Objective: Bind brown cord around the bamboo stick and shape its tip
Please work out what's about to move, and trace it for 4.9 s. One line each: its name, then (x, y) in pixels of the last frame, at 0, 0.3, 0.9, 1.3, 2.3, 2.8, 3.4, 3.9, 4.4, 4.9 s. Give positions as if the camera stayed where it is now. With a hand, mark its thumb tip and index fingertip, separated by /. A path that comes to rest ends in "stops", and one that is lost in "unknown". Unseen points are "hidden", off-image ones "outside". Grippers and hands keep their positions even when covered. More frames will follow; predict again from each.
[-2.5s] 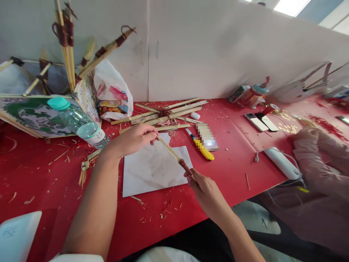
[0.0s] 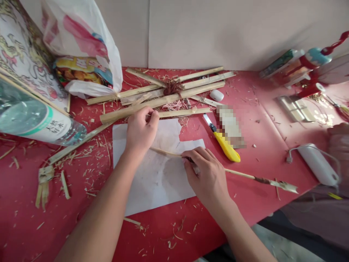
bamboo arrow-like stick bound with brown cord: (227, 171) (229, 179) (234, 185) (220, 178) (236, 193) (164, 147) (160, 144) (160, 143) (160, 142) (215, 198)
right hand: (188, 157)/(182, 157) (187, 159)/(182, 160) (187, 161)/(182, 153) (173, 150)/(168, 147) (177, 157)/(170, 152) (177, 154)/(169, 148) (173, 152)/(167, 148) (172, 152)/(164, 144) (176, 153)/(166, 144) (177, 151)/(163, 137)

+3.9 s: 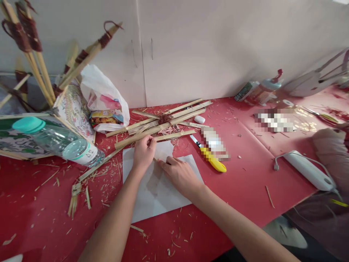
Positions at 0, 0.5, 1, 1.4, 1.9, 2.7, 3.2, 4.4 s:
bamboo arrow-like stick bound with brown cord: (156, 160) (157, 160) (204, 204) (200, 206) (221, 218) (212, 209) (160, 165) (207, 190)
right hand: (166, 167)/(160, 162) (170, 168)/(161, 161) (171, 166)/(159, 156) (171, 167)/(160, 157) (173, 170)/(160, 161) (175, 171)/(160, 162) (175, 173)/(166, 168) (171, 172)/(162, 167)

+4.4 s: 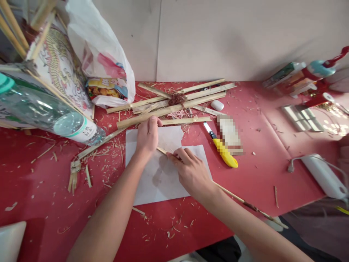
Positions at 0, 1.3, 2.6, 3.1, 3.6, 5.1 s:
bamboo arrow-like stick bound with brown cord: (219, 186) (165, 148) (164, 154) (171, 160) (235, 179) (243, 174)
right hand: (179, 161)/(169, 154) (178, 156)/(170, 150) (180, 164)/(168, 154) (188, 170)/(173, 158) (178, 155)/(173, 157) (181, 152)/(175, 155)

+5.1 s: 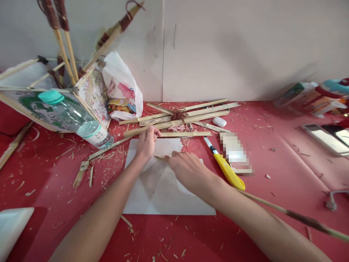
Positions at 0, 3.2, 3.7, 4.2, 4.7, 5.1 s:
bamboo arrow-like stick bound with brown cord: (243, 193) (236, 177) (252, 201) (247, 187) (244, 184) (241, 189)
right hand: (177, 163)/(171, 167) (179, 161)/(169, 163) (181, 172)/(169, 167) (182, 161)/(165, 152) (178, 157)/(166, 150) (175, 156)/(167, 150)

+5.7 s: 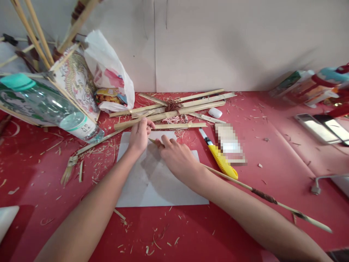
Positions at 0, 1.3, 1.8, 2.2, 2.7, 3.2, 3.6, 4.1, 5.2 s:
bamboo arrow-like stick bound with brown cord: (232, 179) (219, 143) (218, 152) (220, 144) (224, 153) (227, 149) (238, 178) (236, 178) (232, 172)
right hand: (166, 149)/(160, 144) (177, 156)/(159, 159) (166, 161)/(160, 168) (171, 158)/(163, 164) (178, 152)/(165, 152) (176, 153)/(158, 149) (177, 153)/(158, 148) (173, 153)/(156, 146) (175, 161)/(159, 157)

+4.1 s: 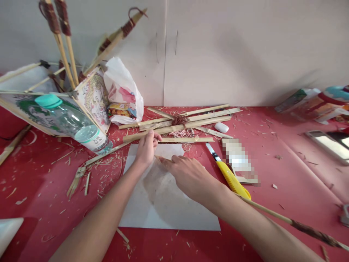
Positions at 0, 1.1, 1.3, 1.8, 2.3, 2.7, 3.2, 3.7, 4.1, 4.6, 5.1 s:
bamboo arrow-like stick bound with brown cord: (250, 202) (244, 195) (240, 175) (241, 170) (242, 175) (242, 177) (240, 178) (244, 180) (246, 180) (248, 180) (244, 167)
left hand: (153, 128)/(159, 141) (152, 128)/(159, 141) (151, 127)/(158, 140) (151, 127)/(158, 140) (151, 127)/(159, 140) (152, 128)/(159, 141) (155, 130)/(162, 143) (158, 132)/(164, 144) (158, 132)/(164, 144) (153, 128)/(161, 141) (142, 122)/(154, 138)
right hand: (180, 169)/(162, 160) (182, 177)/(165, 172) (188, 172)/(171, 170) (174, 163)/(173, 163) (176, 160)/(179, 167) (176, 158)/(180, 167) (176, 157)/(180, 165) (179, 157)/(182, 166) (178, 157)/(181, 165) (179, 157)/(181, 166) (181, 165)/(174, 162)

